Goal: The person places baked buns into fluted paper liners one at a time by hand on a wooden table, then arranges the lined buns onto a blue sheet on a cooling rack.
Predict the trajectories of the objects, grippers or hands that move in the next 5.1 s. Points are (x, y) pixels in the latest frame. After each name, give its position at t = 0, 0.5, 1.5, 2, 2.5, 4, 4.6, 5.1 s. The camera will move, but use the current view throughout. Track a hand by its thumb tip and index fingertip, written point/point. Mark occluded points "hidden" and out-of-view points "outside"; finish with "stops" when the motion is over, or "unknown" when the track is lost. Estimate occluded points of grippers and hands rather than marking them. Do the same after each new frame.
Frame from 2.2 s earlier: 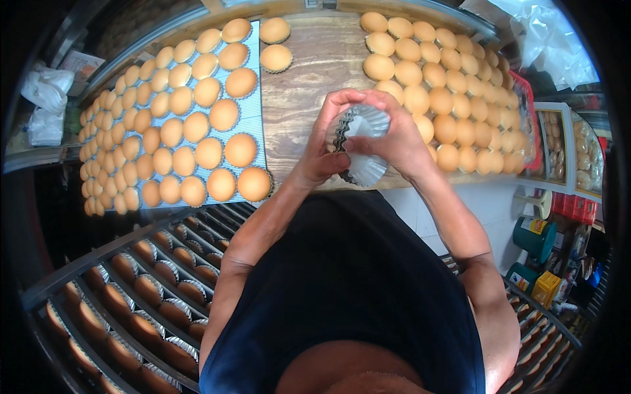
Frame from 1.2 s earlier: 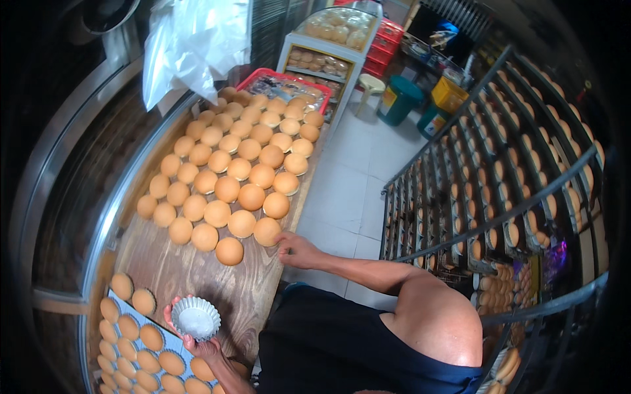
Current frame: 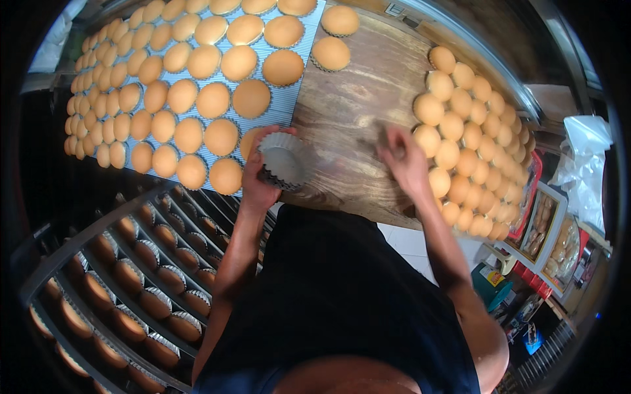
stack of fluted metal molds: (283, 161) (320, 177) (336, 205) (238, 210) (297, 193) (317, 129) (359, 147) (353, 133)
round golden bun: (330, 53) (345, 102) (401, 197) (403, 203) stops
round golden bun: (252, 143) (252, 143) (252, 143) (283, 148) (326, 156) (419, 46) stops
round golden bun: (340, 21) (340, 21) (340, 21) (340, 21) (340, 21) (353, 33) (371, 132) (408, 68)
left hand: (258, 156)/(276, 129) (311, 164)/(317, 150) (315, 191)/(357, 170) (211, 223)/(234, 167) (293, 188)/(295, 157) (307, 134)/(318, 96) (361, 129)/(367, 119) (326, 129)/(356, 98)
right hand: (379, 154)/(387, 137) (343, 119)/(342, 88) (385, 201)/(403, 180) (263, 199)/(246, 181) (313, 176)/(315, 136) (346, 47)/(346, 21) (365, 152)/(360, 117) (391, 73)/(401, 50)

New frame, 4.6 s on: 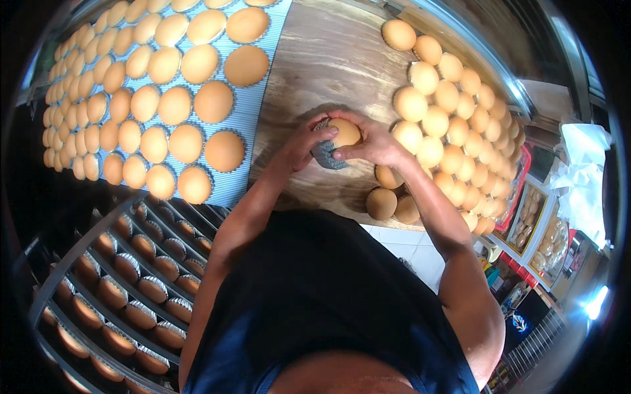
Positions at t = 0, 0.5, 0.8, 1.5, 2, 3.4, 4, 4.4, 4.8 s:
stack of fluted metal molds: (330, 149) (319, 141) (268, 160) (288, 239) (307, 244) (325, 230) (328, 226) (329, 221) (335, 222)
round golden bun: (343, 133) (386, 59) (393, 65) stops
left hand: (332, 131)/(340, 117) (286, 141)/(323, 99) (244, 190)/(271, 111) (302, 282)/(297, 260) (320, 286)/(329, 277) (335, 270)/(353, 265) (338, 267)/(356, 256) (339, 263)/(355, 242) (343, 265)/(366, 251)
right hand: (337, 155)/(332, 116) (367, 65)/(378, 39) (280, 96)/(272, 67) (314, 200)/(325, 195) (336, 205)/(347, 198) (347, 193)/(358, 182) (347, 192)/(357, 177) (350, 187)/(358, 171) (362, 181)/(365, 175)

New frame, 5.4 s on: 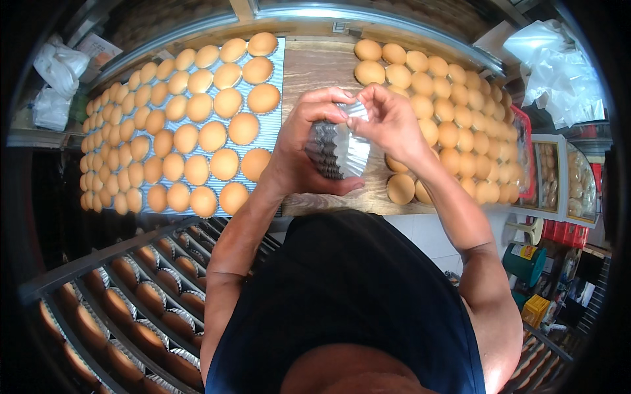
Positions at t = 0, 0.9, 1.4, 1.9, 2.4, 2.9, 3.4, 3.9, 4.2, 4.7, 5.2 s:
stack of fluted metal molds: (340, 145) (337, 140) (343, 138) (355, 154) (357, 151) (356, 151) (349, 147) (278, 138) (187, 164) (286, 219) (334, 172)
round golden bun: (256, 164) (256, 164) (256, 164) (256, 164) (256, 164) (256, 164) (256, 164) (256, 164) (256, 164) (290, 167) (343, 156)
left hand: (357, 181)/(344, 118) (363, 176)/(325, 127) (368, 178)/(335, 130) (375, 187)/(362, 152) (374, 186)/(361, 146) (372, 188)/(361, 146) (368, 189)/(347, 143) (279, 172)/(246, 111) (155, 189)/(155, 149) (280, 212)/(278, 193) (334, 159)/(330, 146)
right hand: (350, 123)/(351, 111) (337, 112)/(329, 99) (346, 118)/(344, 97) (367, 118)/(369, 113) (372, 130)/(372, 116) (369, 132)/(374, 120) (399, 149)/(398, 135) (403, 258)/(407, 246) (292, 184)/(284, 163) (289, 178)/(280, 159) (340, 169)/(328, 146)

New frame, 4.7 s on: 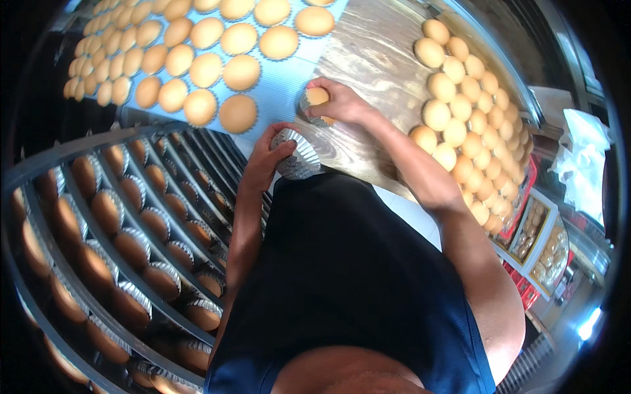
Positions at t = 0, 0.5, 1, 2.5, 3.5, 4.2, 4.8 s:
stack of fluted metal molds: (295, 156) (362, 127) (355, 96) (357, 128) (373, 126) (374, 111) (370, 85)
round golden bun: (317, 101) (381, 115) (421, 70) stops
left hand: (294, 145)/(294, 124) (369, 114)/(366, 99) (347, 105)/(348, 63) (370, 170)/(391, 118) (383, 169)/(416, 125) (390, 156)/(410, 102) (390, 146)/(367, 50)
right hand: (310, 113)/(307, 89) (372, 127)/(368, 98) (379, 55)/(380, 35) (375, 109)/(380, 99) (383, 112)/(379, 88) (382, 99)/(377, 73) (372, 62)/(372, 39)

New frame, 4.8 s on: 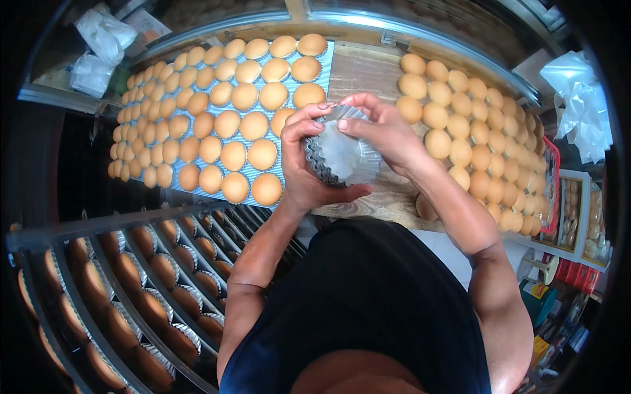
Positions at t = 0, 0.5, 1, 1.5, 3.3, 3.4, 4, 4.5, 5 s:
stack of fluted metal molds: (341, 148) (345, 158) (340, 161) (334, 155) (371, 176) (370, 174) (317, 187) (347, 196) (343, 186)
round golden bun: (309, 96) (309, 96) (309, 96) (309, 96) (398, 154) (400, 146) (410, 134) stops
left hand: (370, 189)/(320, 128) (366, 208)/(328, 142) (354, 211)/(325, 133) (331, 197)/(310, 118) (372, 167)/(373, 157) (368, 165)/(370, 155) (324, 215)/(309, 159) (359, 224)/(358, 172) (356, 219)/(354, 166)
right hand: (339, 129)/(339, 108) (365, 156)/(358, 113) (362, 163)/(344, 91) (349, 148)/(341, 112) (391, 169)/(390, 143) (394, 161)/(395, 136) (344, 170)/(327, 155) (366, 182)/(368, 175) (364, 174)/(365, 168)

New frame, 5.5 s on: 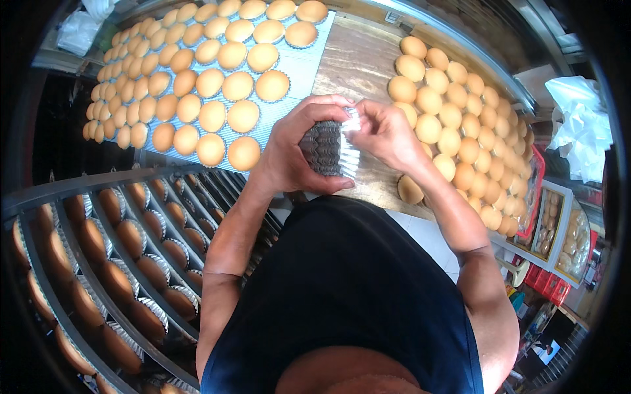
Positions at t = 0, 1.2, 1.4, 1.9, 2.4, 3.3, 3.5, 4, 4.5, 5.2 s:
stack of fluted metal molds: (331, 146) (287, 193) (305, 180) (349, 177) (337, 152) (263, 187) (274, 182) (320, 179) (347, 191) (282, 211)
round golden bun: (272, 86) (287, 106) (319, 137) (367, 168) (377, 157) (392, 141) stops
round golden bun: (302, 34) (302, 34) (302, 34) (302, 34) (302, 34) (302, 34) (298, 35) (325, 155) (373, 180) hidden
left hand: (349, 182)/(350, 121) (289, 194)/(280, 166) (302, 170)/(305, 155) (354, 169)/(356, 157) (340, 179)/(333, 128) (227, 202)/(260, 159) (245, 191)/(265, 155) (311, 169)/(323, 155) (351, 182)/(357, 174) (276, 211)/(277, 189)
right hand: (353, 136)/(349, 125) (297, 113)/(276, 98) (317, 156)/(311, 130) (356, 186)/(362, 152) (373, 141)/(379, 118) (290, 94)/(287, 74) (303, 46)/(293, 25) (322, 172)/(322, 138) (367, 183)/(377, 165) (250, 168)/(232, 156)

